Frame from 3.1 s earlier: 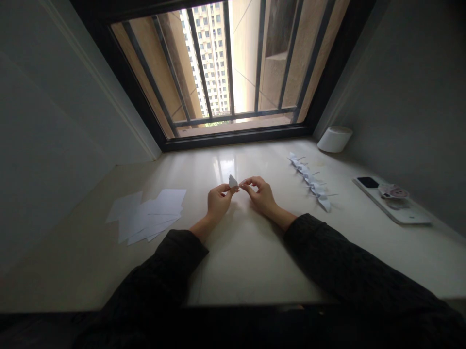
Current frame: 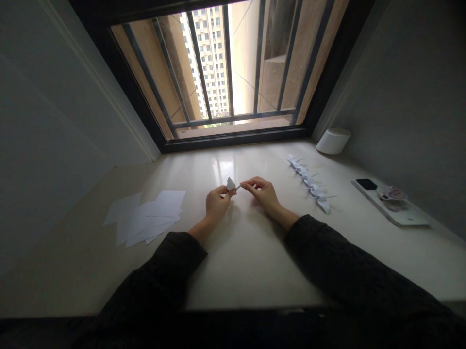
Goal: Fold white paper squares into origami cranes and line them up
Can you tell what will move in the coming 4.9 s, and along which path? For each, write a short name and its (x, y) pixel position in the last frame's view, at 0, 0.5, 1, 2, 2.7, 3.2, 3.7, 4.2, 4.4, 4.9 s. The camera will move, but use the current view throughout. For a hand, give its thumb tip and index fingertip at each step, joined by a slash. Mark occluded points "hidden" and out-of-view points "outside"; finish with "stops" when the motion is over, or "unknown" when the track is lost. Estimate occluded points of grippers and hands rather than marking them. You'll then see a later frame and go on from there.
white paper origami crane: (231, 184) (232, 185) (233, 185) (232, 184) (233, 185) (233, 184) (234, 185) (238, 185) (240, 186) (237, 192)
right hand: (243, 184)/(242, 185) (242, 186)/(242, 187) (243, 185)/(245, 187) (244, 184)/(243, 184) (243, 184)/(244, 187) (243, 184)/(243, 187) (242, 184)/(241, 185) (240, 187)/(240, 190) (241, 186)/(240, 190) (234, 196)/(236, 194)

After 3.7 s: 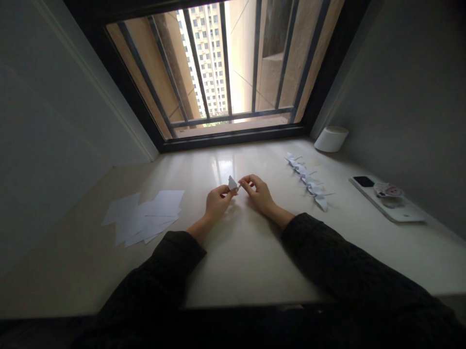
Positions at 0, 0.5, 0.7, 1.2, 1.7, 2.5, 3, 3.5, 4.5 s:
left hand: (237, 189)/(237, 193) (239, 190)/(236, 185) (237, 189)/(236, 182) (231, 186)/(232, 187) (227, 184)/(228, 186) (232, 187)/(233, 186) (230, 186)/(231, 185) (231, 186)/(230, 186) (227, 183)/(227, 192)
right hand: (240, 183)/(239, 184) (238, 186)/(238, 189) (238, 185)/(238, 189) (232, 195)/(234, 193) (236, 189)/(236, 189) (236, 191)/(235, 189) (236, 190)/(236, 188) (237, 190)/(237, 188) (234, 193)/(236, 195)

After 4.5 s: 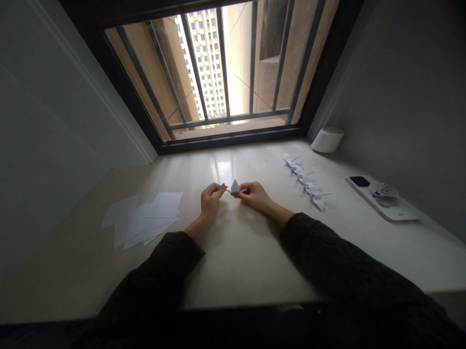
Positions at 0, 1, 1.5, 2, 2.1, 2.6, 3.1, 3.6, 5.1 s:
left hand: (226, 184)/(225, 193) (232, 188)/(232, 188) (232, 189)/(232, 191) (234, 191)/(232, 194) (234, 192)/(233, 194) (236, 188)/(234, 183) (228, 179)/(233, 186) (231, 181)/(231, 192) (229, 178)/(230, 194)
right hand: (233, 194)/(234, 196) (235, 188)/(237, 190) (242, 180)/(238, 183) (241, 185)/(238, 185) (240, 187)/(238, 189) (234, 184)/(231, 182) (238, 177)/(236, 181) (236, 180)/(235, 183) (241, 177)/(239, 189)

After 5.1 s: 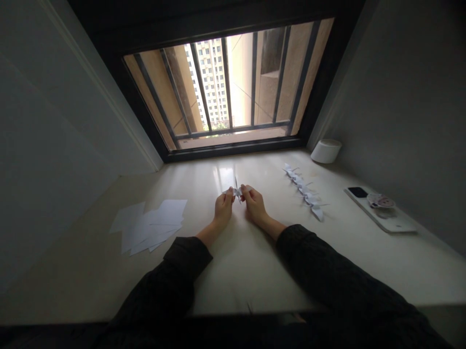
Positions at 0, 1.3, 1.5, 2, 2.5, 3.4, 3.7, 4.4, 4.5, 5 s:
left hand: (232, 188)/(232, 203) (229, 189)/(234, 201) (228, 188)/(235, 199) (240, 197)/(235, 188) (240, 199)/(238, 193) (238, 202)/(239, 197) (238, 201)/(239, 196) (236, 199)/(237, 194) (235, 198)/(235, 191) (233, 196)/(234, 190)
right hand: (243, 186)/(242, 198) (245, 186)/(243, 184) (245, 190)/(239, 181) (244, 191)/(238, 186) (242, 194)/(237, 188) (244, 193)/(239, 191) (244, 192)/(241, 194) (244, 195)/(243, 202) (242, 195)/(241, 200) (237, 195)/(239, 205)

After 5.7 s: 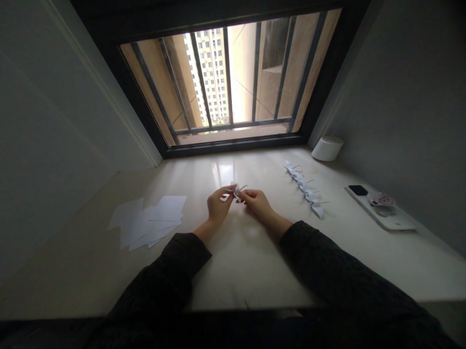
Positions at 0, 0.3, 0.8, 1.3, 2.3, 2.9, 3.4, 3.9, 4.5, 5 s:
white paper origami crane: (237, 192) (238, 192) (237, 192) (237, 193) (234, 191) (234, 191) (235, 190) (305, 185) (318, 209) (319, 213)
right hand: (237, 192)/(238, 201) (237, 195)/(238, 201) (235, 199)/(237, 201) (234, 202)/(238, 203) (242, 192)/(241, 192) (244, 189)/(242, 185) (244, 188)/(243, 187) (317, 184)/(316, 180) (334, 207)/(331, 203) (333, 209)/(332, 203)

